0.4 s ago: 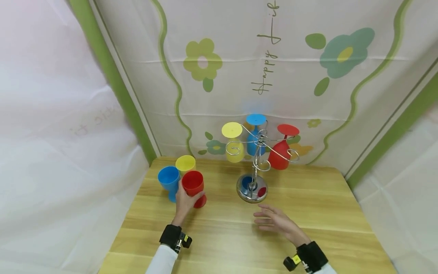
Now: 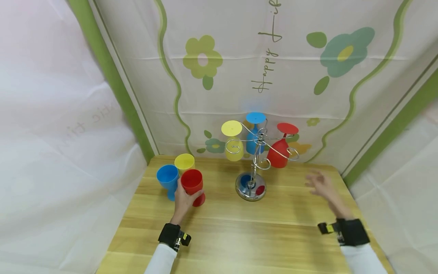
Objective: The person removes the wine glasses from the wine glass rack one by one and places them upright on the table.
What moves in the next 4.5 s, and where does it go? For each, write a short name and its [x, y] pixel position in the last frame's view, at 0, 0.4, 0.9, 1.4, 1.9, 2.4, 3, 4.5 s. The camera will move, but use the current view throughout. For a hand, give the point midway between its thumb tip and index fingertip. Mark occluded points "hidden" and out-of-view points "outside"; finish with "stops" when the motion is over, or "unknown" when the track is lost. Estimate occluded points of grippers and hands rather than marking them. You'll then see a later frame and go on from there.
yellow plastic wine glass: [234, 145] [234, 145] [234, 145] [234, 145] [234, 145] [234, 145] [233, 149] [233, 167]
blue plastic wine glass: [255, 137] [255, 137] [255, 137] [255, 137] [255, 137] [255, 137] [250, 137] [232, 140]
red plastic wine glass: [280, 149] [280, 149] [280, 149] [280, 149] [280, 149] [280, 149] [275, 148] [256, 139]
right hand: [310, 173] [303, 120] [258, 128] [260, 134] [259, 135] [259, 135] [263, 134] [259, 137]

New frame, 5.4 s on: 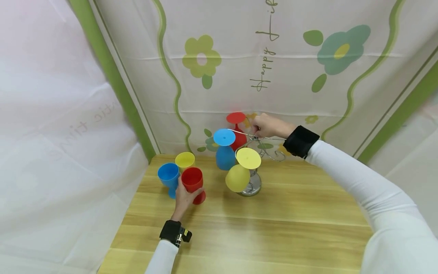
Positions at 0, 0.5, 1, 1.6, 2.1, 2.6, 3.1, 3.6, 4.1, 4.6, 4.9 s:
yellow plastic wine glass: [241, 174] [243, 174] [243, 174] [243, 174] [245, 176] [241, 182] [230, 172] [235, 170] [244, 171] [246, 177] [244, 182]
left hand: [193, 181] [192, 183] [182, 186] [253, 165] [253, 166] [246, 163] [241, 157] [244, 152] [252, 154] [257, 161] [252, 168]
right hand: [260, 133] [255, 134] [311, 123] [333, 170] [323, 186] [319, 187] [315, 188] [315, 189] [316, 191] [313, 194] [310, 195]

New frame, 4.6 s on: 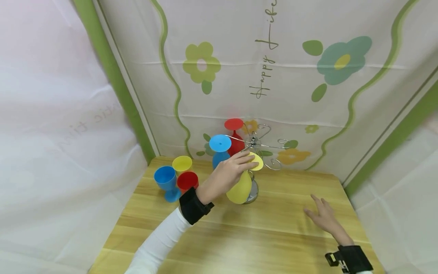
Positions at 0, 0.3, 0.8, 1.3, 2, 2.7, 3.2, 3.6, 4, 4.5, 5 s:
yellow plastic wine glass: [241, 184] [238, 189] [223, 193] [227, 201] [234, 196] [247, 192] [301, 187] [324, 192] stops
left hand: [252, 168] [247, 175] [208, 171] [201, 189] [218, 202] [220, 200] [209, 191] [198, 181] [194, 170] [219, 150] [226, 149]
right hand: [310, 205] [307, 205] [301, 206] [283, 196] [244, 195] [251, 191] [304, 184] [330, 188] stops

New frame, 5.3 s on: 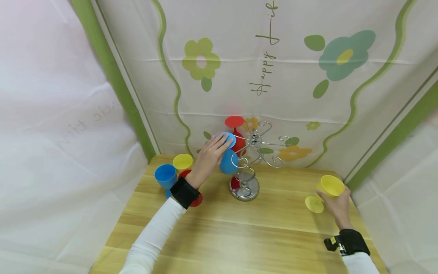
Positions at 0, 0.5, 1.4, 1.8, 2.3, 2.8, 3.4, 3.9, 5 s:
blue plastic wine glass: [229, 157] [228, 158] [225, 158] [225, 157] [225, 159] [226, 158] [229, 158] [230, 159] [221, 167]
left hand: [228, 147] [226, 147] [221, 144] [222, 143] [225, 142] [225, 140] [229, 141] [231, 143] [220, 151]

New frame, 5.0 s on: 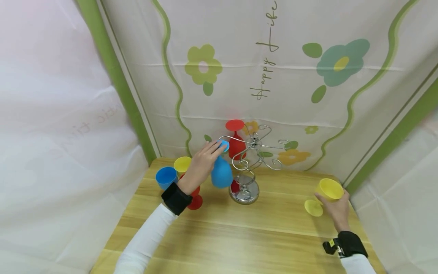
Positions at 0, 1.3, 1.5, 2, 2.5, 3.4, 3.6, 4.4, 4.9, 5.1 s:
blue plastic wine glass: [222, 169] [230, 185] [234, 184] [244, 191] [246, 194] [293, 204] [310, 210] [348, 218] stops
left hand: [221, 153] [204, 178] [211, 184] [221, 193] [226, 198] [211, 187] [197, 181] [191, 181] stops
right hand: [333, 193] [310, 186] [289, 192] [257, 194] [249, 195] [298, 203] [317, 209] [360, 218] stops

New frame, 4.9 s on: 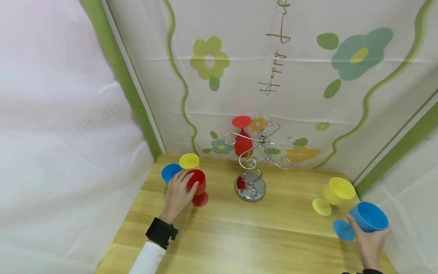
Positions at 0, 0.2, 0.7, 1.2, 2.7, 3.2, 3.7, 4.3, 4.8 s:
red plastic wine glass: [243, 140] [243, 140] [243, 140] [243, 140] [243, 140] [241, 140] [239, 141] [235, 144] [233, 148]
right hand: [373, 219] [372, 219] [396, 214] [339, 119] [260, 132] [261, 131] stops

